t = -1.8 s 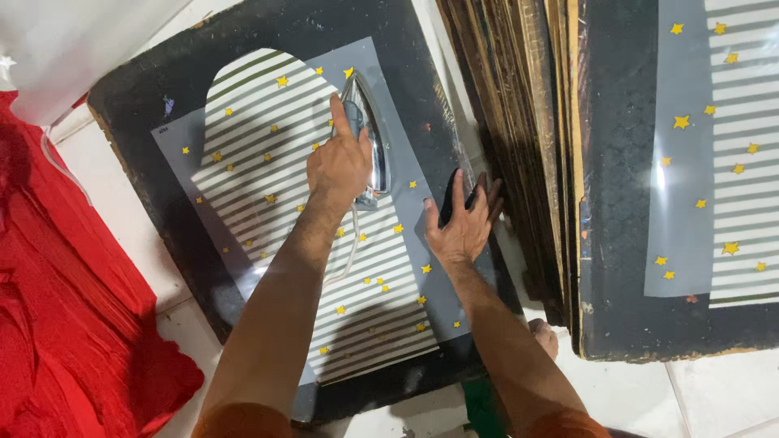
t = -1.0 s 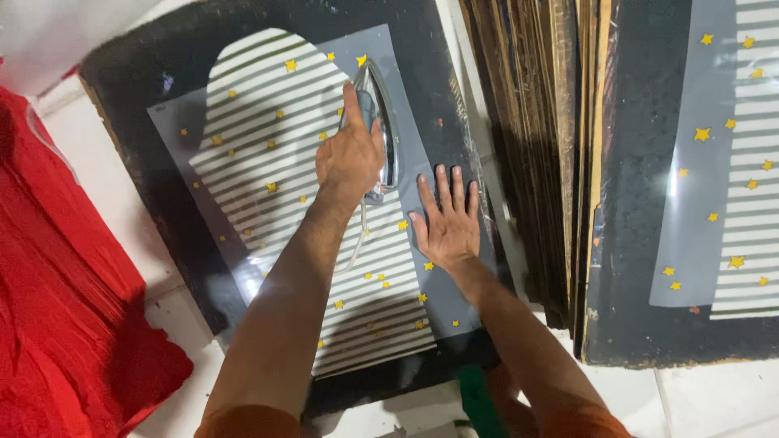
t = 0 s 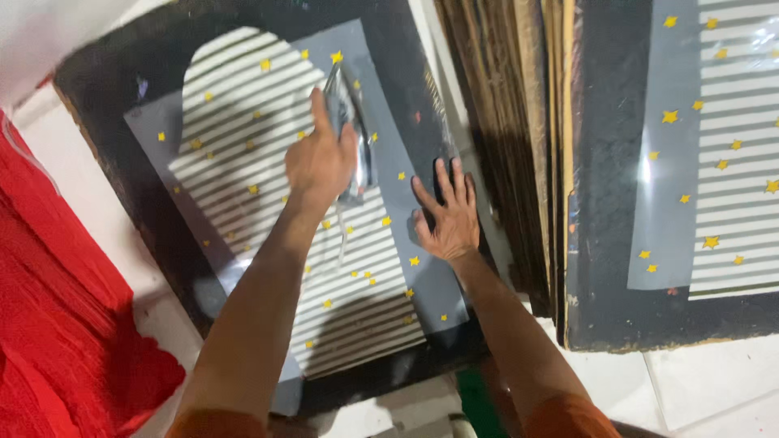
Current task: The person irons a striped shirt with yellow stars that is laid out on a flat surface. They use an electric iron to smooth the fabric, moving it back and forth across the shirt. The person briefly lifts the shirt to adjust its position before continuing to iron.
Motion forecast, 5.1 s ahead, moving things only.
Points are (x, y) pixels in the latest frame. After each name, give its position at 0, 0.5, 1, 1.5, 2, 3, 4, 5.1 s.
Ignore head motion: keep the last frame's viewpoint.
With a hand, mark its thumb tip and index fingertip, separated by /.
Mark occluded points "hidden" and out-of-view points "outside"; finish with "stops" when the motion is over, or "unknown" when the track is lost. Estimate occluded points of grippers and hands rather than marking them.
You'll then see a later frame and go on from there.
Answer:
electric iron: (344, 131) (341, 148) (349, 163) (362, 212) (365, 212) (368, 239) (367, 324) (367, 303)
left hand: (348, 126)/(315, 92) (342, 145)/(312, 111) (351, 165)/(321, 131) (372, 220)/(343, 187) (372, 220)/(344, 187) (376, 251)/(341, 223) (335, 401)/(325, 384) (307, 393)/(246, 365)
right hand: (415, 212)/(412, 181) (415, 213)/(410, 182) (414, 214)/(411, 183) (413, 211)/(410, 182) (415, 212)/(410, 181) (416, 211)/(411, 178) (369, 321)/(369, 300) (371, 308)/(354, 289)

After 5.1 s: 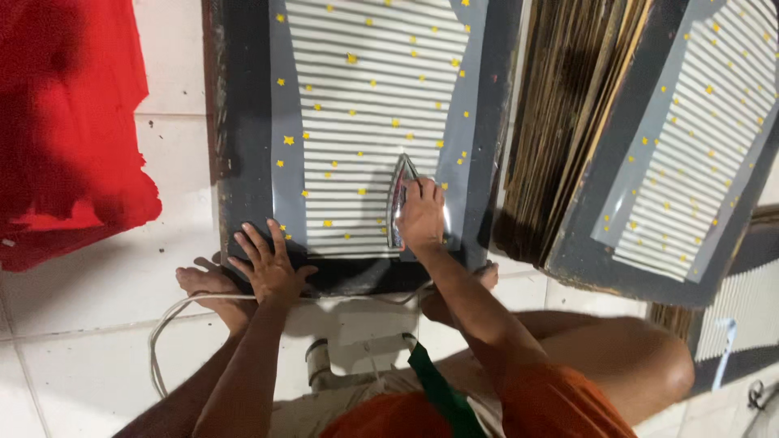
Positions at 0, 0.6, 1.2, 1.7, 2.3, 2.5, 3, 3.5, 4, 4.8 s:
electric iron: (407, 203) (402, 202) (354, 204) (324, 199) (368, 205) (398, 208) (419, 206) (335, 207) (306, 195) (311, 153)
left hand: (312, 272)/(270, 220) (289, 275)/(263, 219) (292, 274)/(266, 219) (289, 272)/(267, 219) (293, 274)/(266, 219) (294, 274)/(268, 219) (295, 271)/(268, 217) (307, 253)/(264, 217) (299, 250)/(265, 219) (307, 248)/(292, 211)
right hand: (404, 212)/(405, 186) (403, 198)/(398, 185) (354, 208)/(347, 193) (324, 201)/(317, 193) (371, 204)/(364, 196) (404, 204)/(403, 198) (434, 199)/(429, 196) (333, 215)/(326, 208) (305, 200)/(299, 190) (313, 150)/(313, 135)

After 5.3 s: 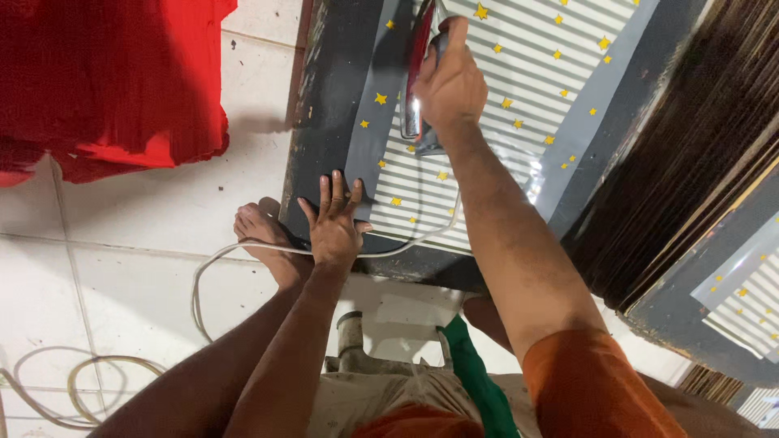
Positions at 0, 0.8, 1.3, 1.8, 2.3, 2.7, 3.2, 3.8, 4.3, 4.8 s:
electric iron: (426, 75) (429, 192) (425, 186) (468, 205) (487, 214) (455, 192) (462, 164) (499, 165) (464, 105) (450, 59)
left hand: (369, 227)/(360, 182) (369, 228)/(358, 183) (375, 229)/(356, 173) (385, 231)/(361, 172) (382, 232)/(363, 172) (375, 231)/(358, 175) (379, 234)/(357, 176) (408, 185)/(393, 147) (415, 178)/(402, 137) (413, 181)/(402, 139)
right hand: (432, 53)/(446, 35) (425, 202)/(426, 182) (406, 202)/(408, 176) (447, 215)/(444, 190) (471, 229)/(464, 205) (443, 209)/(437, 186) (454, 180)/(453, 158) (491, 174)/(500, 158) (456, 113)/(464, 97) (438, 74)/(447, 50)

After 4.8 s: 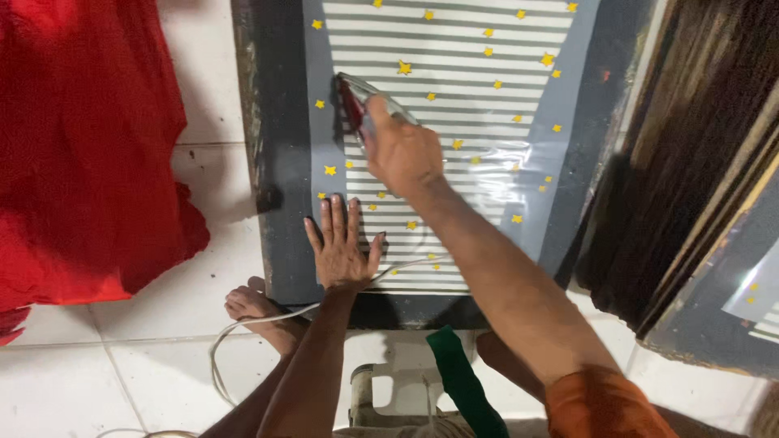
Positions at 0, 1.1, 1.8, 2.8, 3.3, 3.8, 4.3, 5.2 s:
electric iron: (375, 122) (426, 110) (400, 75) (497, 51) outside outside outside outside
left hand: (379, 235)/(354, 200) (380, 235)/(352, 201) (363, 193)/(330, 157) (357, 192)/(334, 156) (360, 194)/(333, 155) (357, 188)/(334, 150) (363, 191)/(336, 154) (361, 191)/(339, 155)
right hand: (365, 139)/(371, 113) (422, 97)/(435, 79) (396, 60)/(414, 45) (503, 30)/(520, 12) outside outside outside outside

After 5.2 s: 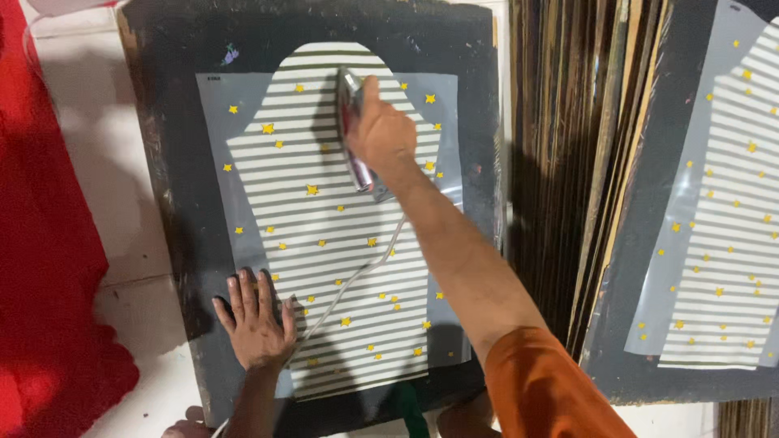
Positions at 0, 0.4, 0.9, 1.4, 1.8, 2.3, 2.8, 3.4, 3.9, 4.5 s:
electric iron: (362, 131) (410, 150) (404, 140) (424, 173) (404, 200) (410, 195) (404, 236) (424, 193) (425, 182) (410, 325)
left hand: (288, 302)/(261, 273) (289, 301)/(260, 274) (289, 302)/(261, 273) (291, 299)/(263, 272) (292, 300)/(265, 273) (291, 302)/(262, 274) (284, 309)/(246, 281) (289, 316)/(269, 284) (283, 312)/(263, 285) (256, 332)/(242, 303)
right hand: (345, 113)/(366, 100) (414, 131)/(428, 124) (406, 112)/(423, 104) (413, 153)/(432, 139) (390, 181)/(400, 176) (413, 176)/(436, 158) (407, 209)/(439, 192) (429, 172)/(458, 154) (436, 157)/(467, 138) (401, 302)/(424, 285)

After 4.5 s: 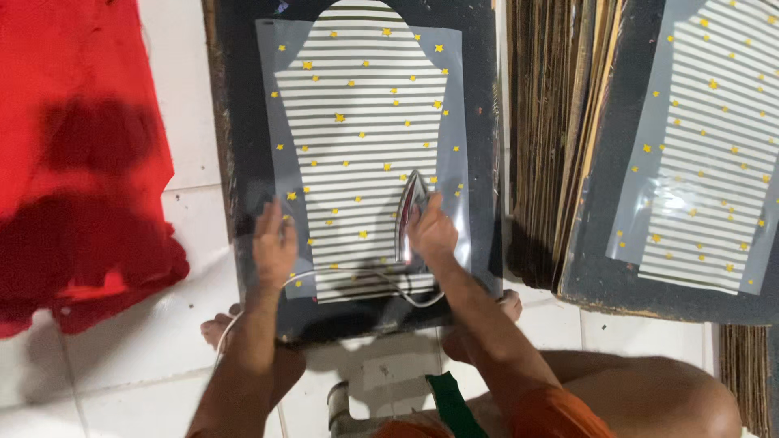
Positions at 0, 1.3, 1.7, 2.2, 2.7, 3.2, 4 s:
electric iron: (415, 217) outside outside stops
black board with striped fabric and yellow-star film: (363, 148) (401, 147) (371, 161) (367, 164) (368, 166) (383, 183) outside
left hand: (288, 222)/(279, 198) (87, 362)/(79, 358) (160, 382)/(118, 360) (259, 302)/(254, 299) (263, 280)/(240, 278) (214, 258)/(215, 273) (532, 203)/(526, 219)
right hand: (409, 209)/(429, 201) (471, 258)/(484, 249) (476, 267)/(502, 259) (478, 268)/(496, 273) (492, 253)/(503, 268) (551, 258)/(542, 262) (742, 287)/(750, 282)

